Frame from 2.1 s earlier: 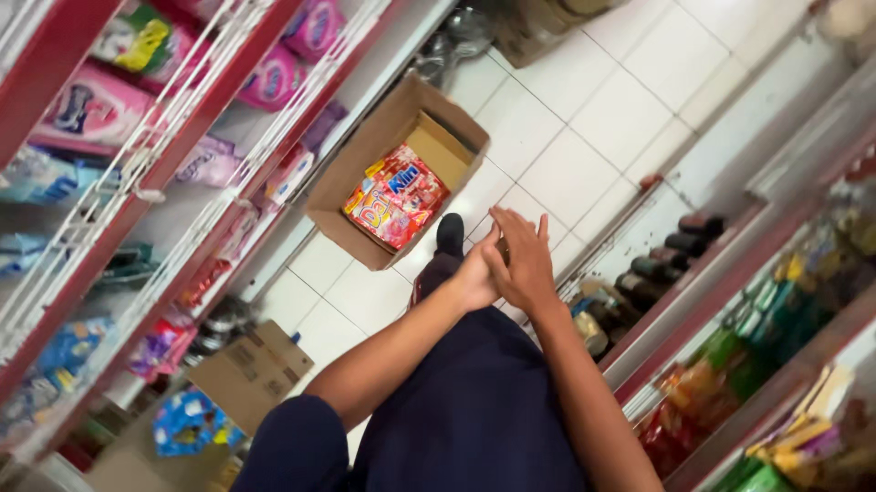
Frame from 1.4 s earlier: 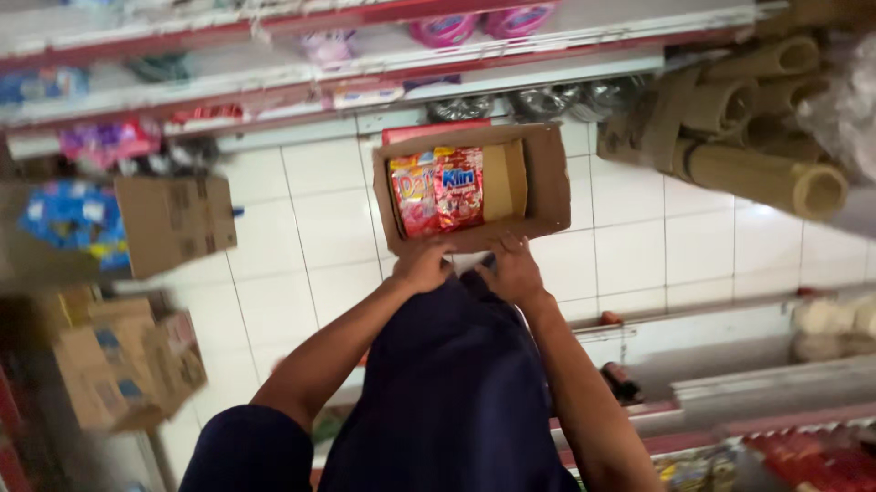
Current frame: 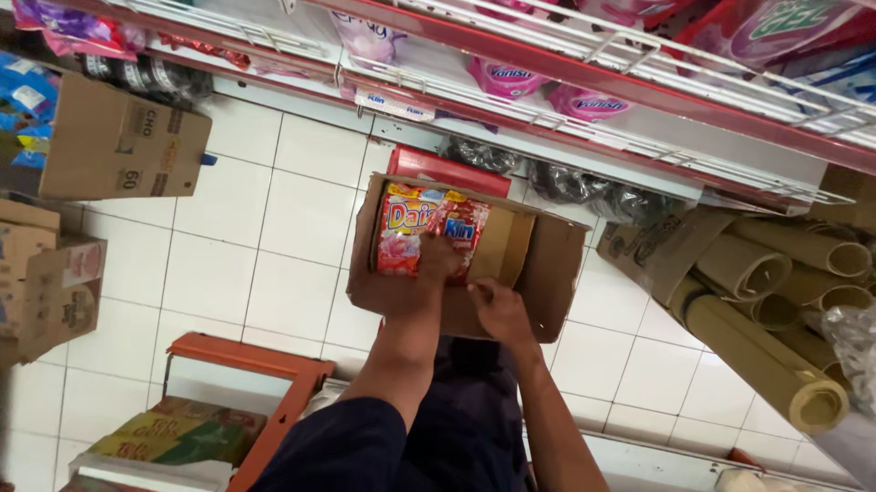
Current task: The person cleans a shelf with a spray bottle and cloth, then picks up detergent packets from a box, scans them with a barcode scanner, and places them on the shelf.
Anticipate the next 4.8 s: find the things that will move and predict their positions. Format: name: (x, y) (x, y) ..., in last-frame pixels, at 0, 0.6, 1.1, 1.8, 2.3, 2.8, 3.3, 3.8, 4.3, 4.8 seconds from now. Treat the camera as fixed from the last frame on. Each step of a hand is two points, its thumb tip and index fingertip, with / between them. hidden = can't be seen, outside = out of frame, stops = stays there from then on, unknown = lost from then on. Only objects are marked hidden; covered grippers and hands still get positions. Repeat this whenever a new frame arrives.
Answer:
red So Klin detergent packet: (458, 235) (439, 282) (507, 275) (863, 288) (844, 277) (530, 334) (461, 382) (465, 425) (405, 445) (411, 403)
left hand: (462, 247)/(447, 242) (418, 296)/(429, 280) (481, 334)/(496, 277) (773, 337)/(774, 293) (769, 335)/(742, 261) (510, 388)/(511, 321) (458, 420)/(455, 359) (427, 445)/(451, 383) (391, 458)/(405, 394) (461, 419)/(389, 401)
right hand: (470, 286)/(474, 279) (485, 313)/(487, 289) (557, 342)/(551, 308) outside outside outside/(543, 443) outside/(432, 471) (518, 421)/(479, 391) (499, 460)/(471, 435) (485, 406)/(469, 368)

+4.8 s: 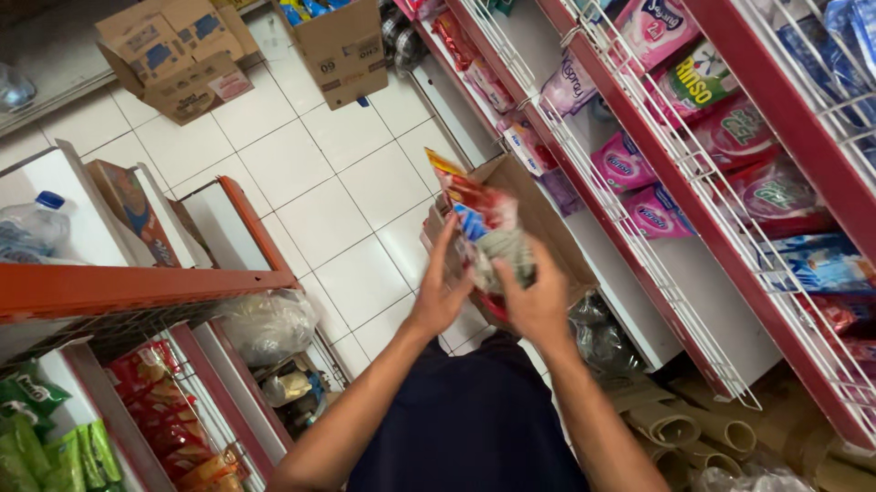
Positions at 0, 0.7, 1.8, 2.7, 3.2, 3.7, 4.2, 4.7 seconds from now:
red So Klin detergent packet: (475, 225) (464, 267) (397, 273) (409, 278) (426, 270) (549, 241) (736, 210) (730, 200)
pale green checked cloth: (502, 257) (477, 212) (491, 250) (464, 240) (453, 262) stops
left hand: (476, 268)/(453, 225) (424, 258)/(462, 245) (377, 281)/(395, 266) (395, 288)/(408, 276) (422, 291)/(418, 273) (539, 307)/(545, 262) (718, 288)/(719, 261) (713, 274)/(701, 238)
right hand: (499, 269)/(508, 244) (430, 275)/(426, 231) (490, 250)/(500, 244) (504, 250)/(509, 251) (488, 261)/(491, 252) (602, 300)/(586, 306) outside outside

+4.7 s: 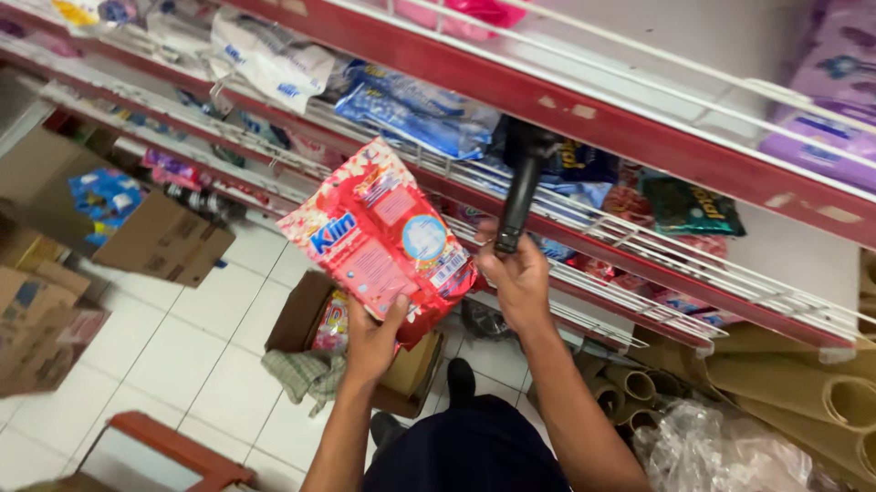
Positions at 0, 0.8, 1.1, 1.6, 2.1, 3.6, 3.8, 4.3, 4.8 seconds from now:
red So Klin detergent packet: (381, 243) (327, 320) (302, 335) (282, 334) (280, 326) (423, 228) (421, 230) (482, 284) (678, 329)
black barcode scanner: (524, 180) (472, 302) (412, 303) (400, 321) (404, 346) (558, 198) (578, 208) stops
left hand: (403, 297)/(388, 275) (356, 368)/(332, 343) (340, 378)/(319, 353) (330, 384)/(295, 350) (334, 374)/(298, 350) (468, 310)/(447, 280) (464, 313)/(445, 282) (456, 414)/(451, 323) (565, 397)/(576, 364)
right hand: (483, 263)/(488, 230) (430, 335)/(433, 309) (392, 350)/(390, 316) (382, 356)/(382, 323) (403, 379)/(406, 366) (550, 213)/(583, 201) (542, 236)/(604, 213) (477, 368)/(499, 312) (659, 441)/(681, 393)

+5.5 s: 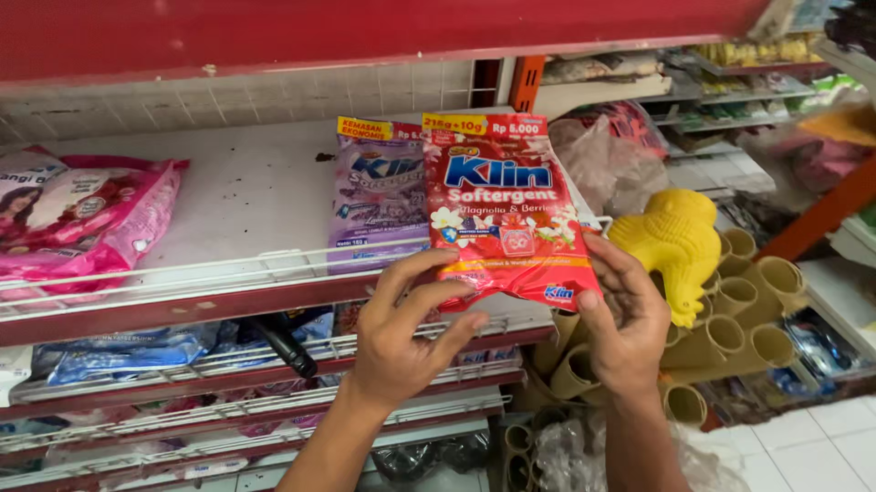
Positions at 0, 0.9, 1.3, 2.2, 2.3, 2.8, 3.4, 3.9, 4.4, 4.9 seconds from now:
red So Klin detergent packet: (504, 212) (202, 223) (188, 185) (188, 185) (188, 185) hidden hidden hidden hidden hidden
left hand: (483, 316)/(463, 288) (154, 273)/(133, 255) (195, 258)/(160, 243) (197, 279)/(167, 250) (170, 331)/(157, 318) outside outside outside outside outside
right hand: (582, 290)/(596, 240) (261, 246)/(271, 221) (253, 245)/(263, 229) (232, 251)/(244, 229) (202, 303)/(212, 289) outside outside outside outside outside

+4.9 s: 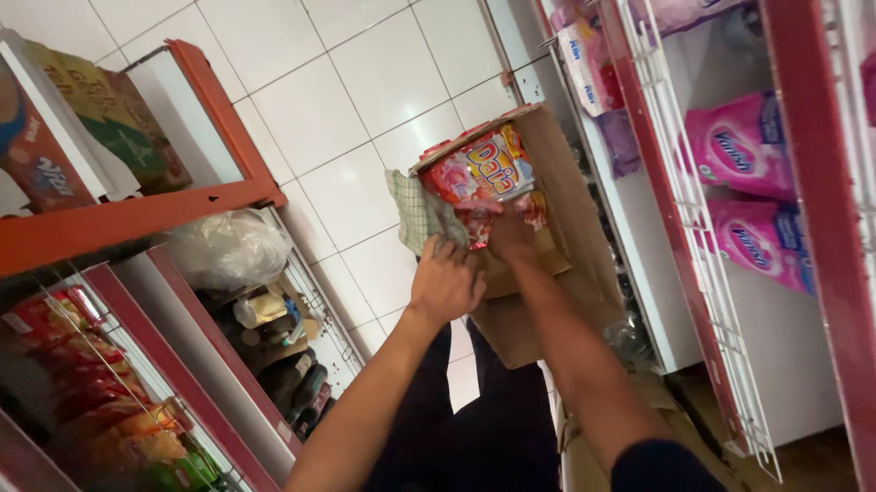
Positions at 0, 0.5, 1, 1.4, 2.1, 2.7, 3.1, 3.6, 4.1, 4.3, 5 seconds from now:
red So Klin detergent packet: (501, 219) (547, 279) (414, 318) (341, 303) (366, 293) (375, 338) (399, 305) (353, 326) (355, 269) (392, 271) (323, 268)
pale green checked cloth: (422, 213) (422, 213) (422, 213) (422, 213) (535, 295) (472, 313) (382, 295) (532, 239) (432, 281) (403, 304) (429, 270)
left hand: (482, 275)/(470, 265) (481, 275)/(476, 256) (371, 271)/(394, 246) (299, 291)/(307, 266) (302, 277)/(351, 246) (321, 332)/(413, 267) (326, 313)/(411, 254) (250, 293)/(337, 249) (318, 224)/(376, 196) (329, 248)/(402, 236) (364, 296)/(360, 236)
right hand: (496, 231)/(499, 218) (554, 295)/(549, 288) (477, 300)/(482, 318) (452, 240)/(461, 220) (532, 296)/(557, 293) (425, 326)/(440, 249) (345, 366)/(343, 290) (559, 261)/(554, 218) (395, 336)/(392, 293) (336, 398)/(321, 331) (426, 278)/(424, 232)

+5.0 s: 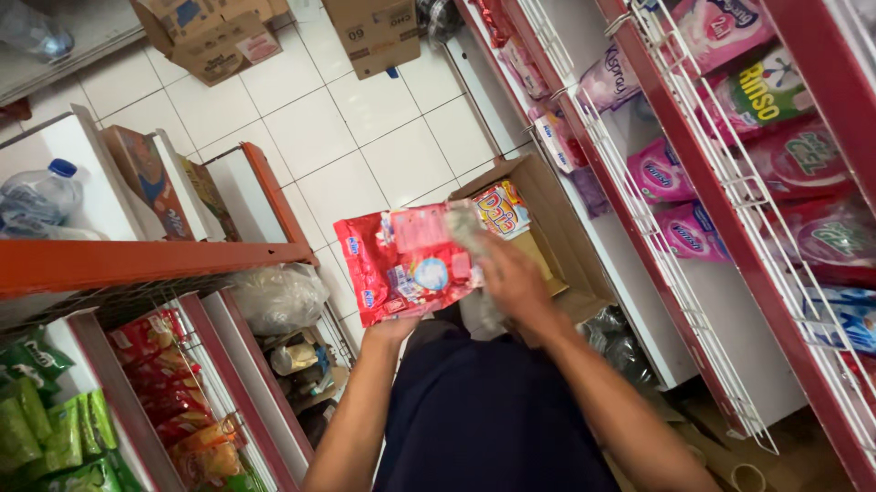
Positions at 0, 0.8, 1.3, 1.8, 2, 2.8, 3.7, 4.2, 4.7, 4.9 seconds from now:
red So Klin detergent packet: (411, 262) (397, 271) (583, 314) (791, 335) (822, 344) (835, 480) outside outside outside outside
pale green checked cloth: (476, 271) (480, 271) (466, 277) (453, 283) stops
left hand: (434, 288)/(424, 251) (351, 281)/(385, 258) (507, 325)/(540, 279) (746, 371)/(747, 338) (776, 380)/(775, 350) (789, 489)/(804, 468) outside outside outside outside
right hand: (481, 260)/(475, 230) (484, 252)/(482, 245) (635, 343)/(644, 306) outside outside outside outside outside outside outside

